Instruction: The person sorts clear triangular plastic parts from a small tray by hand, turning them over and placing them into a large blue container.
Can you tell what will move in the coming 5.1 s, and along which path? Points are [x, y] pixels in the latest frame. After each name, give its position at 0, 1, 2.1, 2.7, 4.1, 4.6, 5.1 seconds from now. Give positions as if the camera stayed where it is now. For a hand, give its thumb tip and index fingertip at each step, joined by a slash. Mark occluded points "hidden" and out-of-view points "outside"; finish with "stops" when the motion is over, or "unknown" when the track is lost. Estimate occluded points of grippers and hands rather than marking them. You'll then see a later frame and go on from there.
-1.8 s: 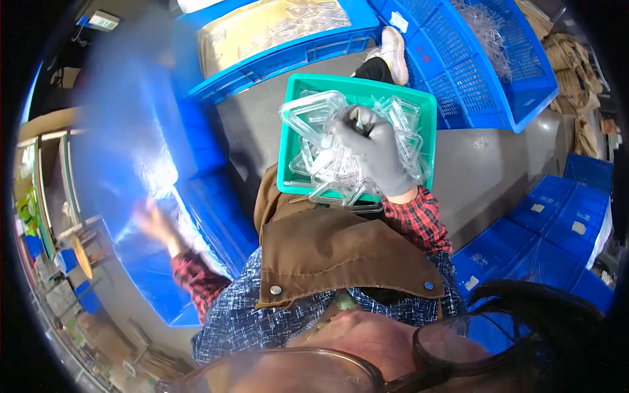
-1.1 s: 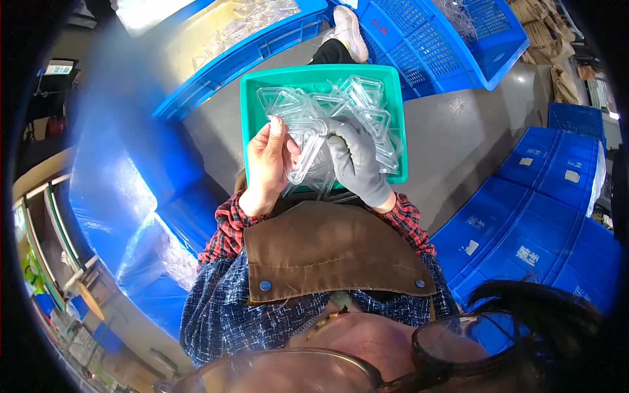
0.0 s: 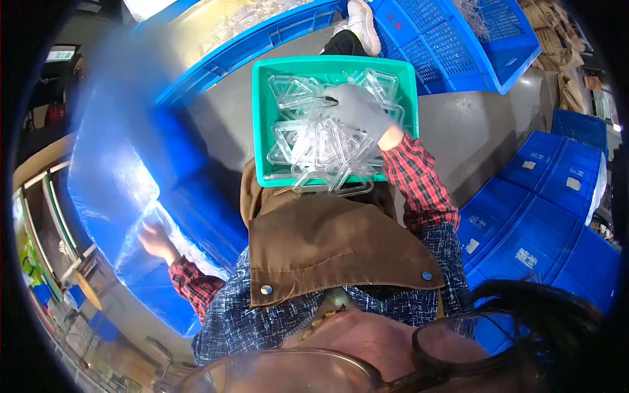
clear triangular plastic part: [319, 118] [328, 130] [181, 155] [148, 202] hidden hidden hidden
clear triangular plastic part: hidden hidden hidden [322, 98] [334, 140] [327, 138] [328, 128]
left hand: [154, 217]/[149, 226] [328, 121]/[327, 117] [173, 167]/[180, 167] [160, 201]/[148, 204] [310, 114]/[317, 127] [309, 116]/[315, 127] [305, 114]/[313, 120]
right hand: [322, 111]/[328, 98] [342, 117]/[337, 113] [348, 125]/[351, 107] [338, 95]/[337, 89] [359, 150]/[356, 133] [353, 146]/[351, 130] [357, 135]/[347, 134]

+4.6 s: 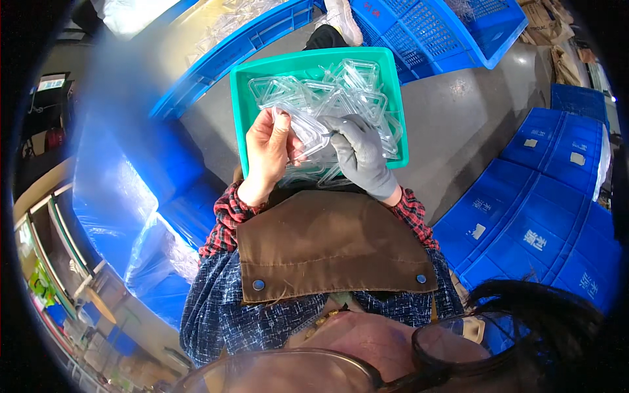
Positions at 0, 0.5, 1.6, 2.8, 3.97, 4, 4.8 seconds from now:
clear triangular plastic part: [303, 132] [303, 121] [144, 199] hidden hidden hidden hidden
clear triangular plastic part: hidden hidden [286, 166] [281, 111] [297, 145] [298, 145] [303, 141]
left hand: [282, 113]/[291, 123] [279, 111]/[289, 116] [120, 188]/[121, 185] [136, 174]/[135, 177] [274, 120]/[287, 136] [275, 120]/[287, 136] [282, 135]/[295, 123]
right hand: [330, 137]/[326, 121] [331, 125]/[323, 126] [297, 166]/[303, 154] [310, 128]/[315, 132] [317, 154]/[314, 141] [318, 154]/[315, 140] [331, 134]/[327, 132]

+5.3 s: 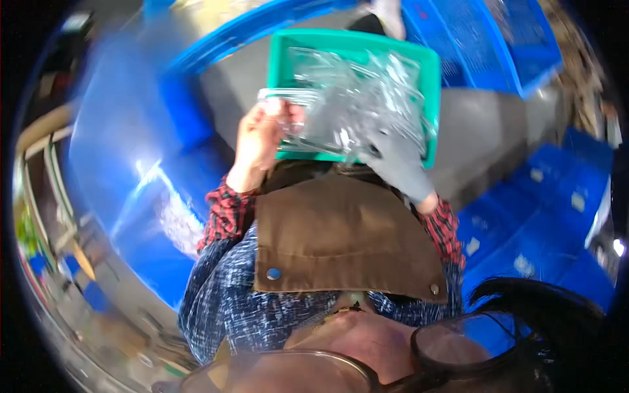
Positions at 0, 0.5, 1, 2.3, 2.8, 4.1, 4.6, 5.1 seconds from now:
clear triangular plastic part: [287, 106] [203, 123] hidden hidden hidden hidden hidden hidden
clear triangular plastic part: hidden hidden [346, 93] [355, 115] [349, 118] hidden hidden hidden
clear triangular plastic part: hidden hidden hidden hidden hidden [358, 70] [358, 106] [345, 111]
left hand: [278, 103]/[293, 105] [189, 126]/[200, 127] [131, 165]/[133, 166] [350, 117]/[353, 115] [335, 111]/[348, 107] [229, 98]/[235, 92] [346, 104]/[346, 95] [331, 92]/[335, 92]
right hand: [365, 151]/[372, 135] [380, 105]/[376, 88] [360, 102]/[360, 85] [394, 122]/[398, 103] [375, 124]/[373, 122] [369, 104]/[367, 80] [370, 137]/[355, 121] [359, 128]/[352, 107]

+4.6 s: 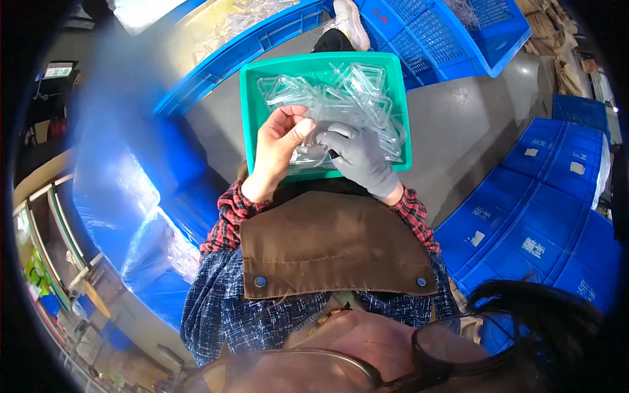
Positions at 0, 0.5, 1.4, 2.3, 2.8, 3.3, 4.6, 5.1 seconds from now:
clear triangular plastic part: hidden hidden [324, 106] [306, 131] [307, 133] [319, 123] hidden hidden
clear triangular plastic part: hidden hidden hidden hidden hidden hidden [309, 119] [310, 140]
left hand: [306, 122]/[306, 112] [294, 112]/[299, 111] [295, 118]/[294, 100] [282, 114]/[296, 128] [294, 124]/[300, 128] [307, 119]/[317, 122] [219, 110]/[225, 100] [291, 112]/[299, 125]
right hand: [338, 147]/[319, 135] [326, 140]/[314, 122] [346, 108]/[343, 89] [346, 134]/[337, 119] [337, 144]/[331, 128] [343, 125]/[338, 123] [340, 126]/[322, 112] [341, 141]/[337, 128]

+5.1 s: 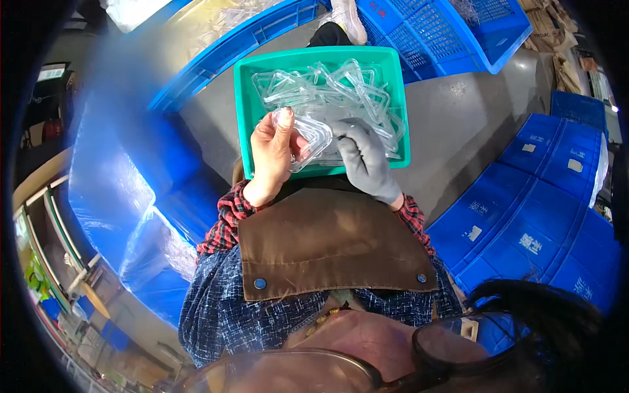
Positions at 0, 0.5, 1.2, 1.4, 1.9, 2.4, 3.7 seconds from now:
clear triangular plastic part: [307, 140] [336, 194] [178, 145] hidden hidden hidden hidden
clear triangular plastic part: hidden hidden hidden [374, 97] [351, 86] [311, 115] [310, 133]
left hand: [287, 111]/[295, 124] [332, 164]/[329, 174] [175, 166]/[183, 164] [145, 232]/[145, 237] [263, 114]/[264, 107] [304, 111]/[299, 108] [289, 118]/[299, 133]
right hand: [338, 141]/[334, 127] [371, 107]/[360, 100] [360, 101]/[360, 91] [376, 90]/[375, 82] [370, 92]/[371, 91] [349, 125]/[347, 110] [335, 147]/[334, 132]

